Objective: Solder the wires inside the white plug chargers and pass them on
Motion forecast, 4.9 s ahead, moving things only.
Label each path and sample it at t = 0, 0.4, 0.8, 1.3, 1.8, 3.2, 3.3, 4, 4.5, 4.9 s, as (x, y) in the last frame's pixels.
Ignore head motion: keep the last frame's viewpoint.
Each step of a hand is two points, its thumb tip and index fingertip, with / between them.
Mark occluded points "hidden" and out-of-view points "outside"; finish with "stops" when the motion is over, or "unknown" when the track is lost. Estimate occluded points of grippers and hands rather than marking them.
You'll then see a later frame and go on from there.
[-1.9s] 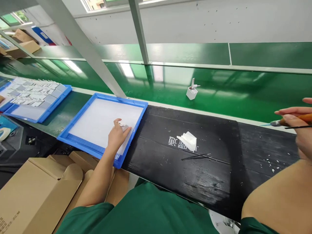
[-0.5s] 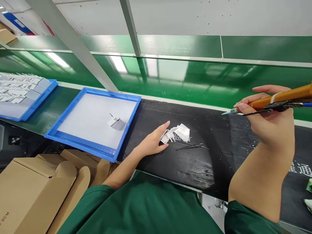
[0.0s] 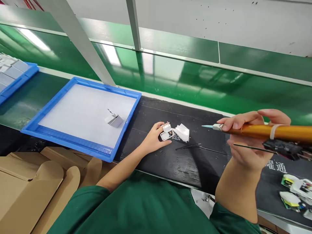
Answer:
white plug charger: (166, 133) (167, 132) (172, 136) (172, 137) (177, 136) (170, 134) (170, 133) (167, 129) (170, 126) (171, 129)
orange dispensing gun with blue tip: (268, 132) (257, 156) (267, 174) (267, 176) (266, 178) (263, 129) (266, 126) (261, 130) (259, 130) (262, 129)
left hand: (168, 140)/(169, 125) (171, 138)/(171, 132) (179, 142)/(179, 131) (180, 143)/(177, 136) (183, 141)/(181, 136) (176, 136)/(175, 129) (175, 137)/(174, 130) (171, 135)/(170, 127) (171, 130)/(172, 122) (167, 132)/(176, 120)
right hand: (225, 138)/(260, 115) (221, 163)/(270, 142) (222, 176)/(266, 154) (227, 170)/(245, 156) (216, 177)/(254, 161) (259, 136)/(266, 113) (278, 141)/(279, 115) (294, 140)/(285, 121) (285, 130)/(275, 119) (286, 140)/(278, 121)

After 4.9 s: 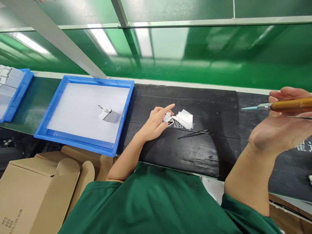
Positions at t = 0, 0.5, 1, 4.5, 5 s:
white plug charger: (109, 115) (109, 115) (109, 115) (114, 84) (117, 83)
white plug charger: (168, 118) (168, 122) (173, 122) (121, 87) (124, 86)
orange dispensing gun with blue tip: (295, 105) (301, 105) (304, 105) hidden hidden
left hand: (165, 121)/(175, 107) (172, 125)/(172, 118) (176, 126)/(173, 115) (127, 92)/(108, 72) (126, 90)/(106, 73)

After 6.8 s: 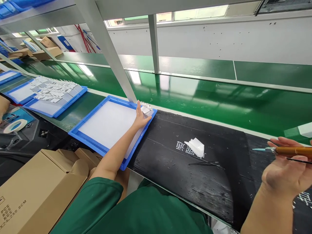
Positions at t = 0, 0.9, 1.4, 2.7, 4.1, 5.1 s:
white plug charger: (306, 130) (306, 130) (306, 130) (258, 114) (189, 150) (195, 155)
orange dispensing gun with blue tip: (295, 151) (296, 152) outside outside hidden (267, 185)
left hand: (152, 116)/(139, 99) (148, 118)/(143, 110) (141, 109)/(140, 110) (235, 120)/(238, 108) (191, 159)/(192, 150) (200, 164)/(199, 153)
right hand: (302, 158)/(309, 144) (307, 157)/(311, 144) outside outside unknown

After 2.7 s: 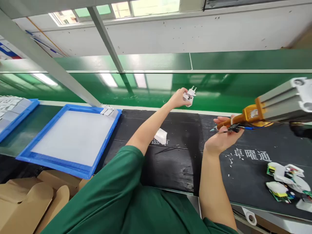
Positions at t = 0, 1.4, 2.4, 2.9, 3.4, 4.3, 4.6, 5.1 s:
white plug charger: (189, 98) (136, 142) (139, 145) (144, 145) (145, 148) (127, 145) (132, 143) (137, 142)
orange dispensing gun with blue tip: (239, 119) hidden (181, 157) (172, 161) (171, 161) (206, 132) (216, 129) (226, 123)
left hand: (187, 106)/(188, 95) (152, 150)/(152, 141) (155, 152)/(155, 142) (159, 151)/(159, 142) (160, 156)/(161, 142) (144, 148)/(148, 142) (147, 148)/(149, 142) (151, 147)/(151, 142)

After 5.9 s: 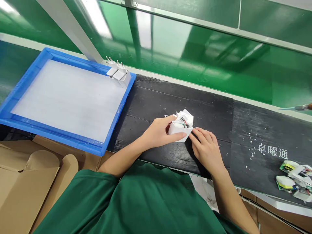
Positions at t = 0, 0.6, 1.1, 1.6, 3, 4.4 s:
white plug charger: (179, 129) (182, 131) (181, 134) (181, 136) (181, 139) (181, 139)
black tweezers: (206, 140) (235, 156) (206, 152) stops
left hand: (186, 135)/(180, 127) (186, 139)/(185, 130) (188, 143)/(179, 138) (187, 144)/(178, 140) (188, 145)/(179, 140) (189, 145)/(180, 140)
right hand: (193, 139)/(185, 132) (217, 145)/(231, 145) (201, 149)/(200, 148) (201, 149)/(199, 148) (197, 145)/(201, 145) (196, 147)/(197, 148)

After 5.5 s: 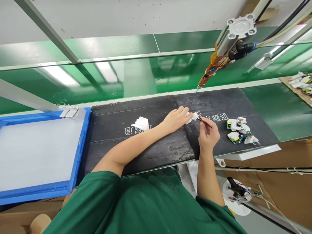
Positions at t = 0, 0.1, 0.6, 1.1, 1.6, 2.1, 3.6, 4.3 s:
white plug charger: (191, 117) (188, 114) (120, 133) (115, 134) (117, 137) (119, 142) (101, 139) (36, 123)
black tweezers: (205, 123) (205, 122) (158, 138) stops
left hand: (184, 116)/(191, 114) (179, 116)/(187, 111) (125, 138)/(121, 131) (121, 137)/(117, 123) (113, 139)/(117, 124) (122, 141)/(123, 135) (91, 127)/(102, 129) (42, 118)/(36, 117)
right hand: (199, 123)/(199, 119) (202, 123)/(201, 119) (161, 141)/(153, 143) (134, 142)/(127, 137) (120, 144)/(120, 139) (123, 143)/(120, 137) (121, 141)/(119, 140) (124, 141)/(120, 142)

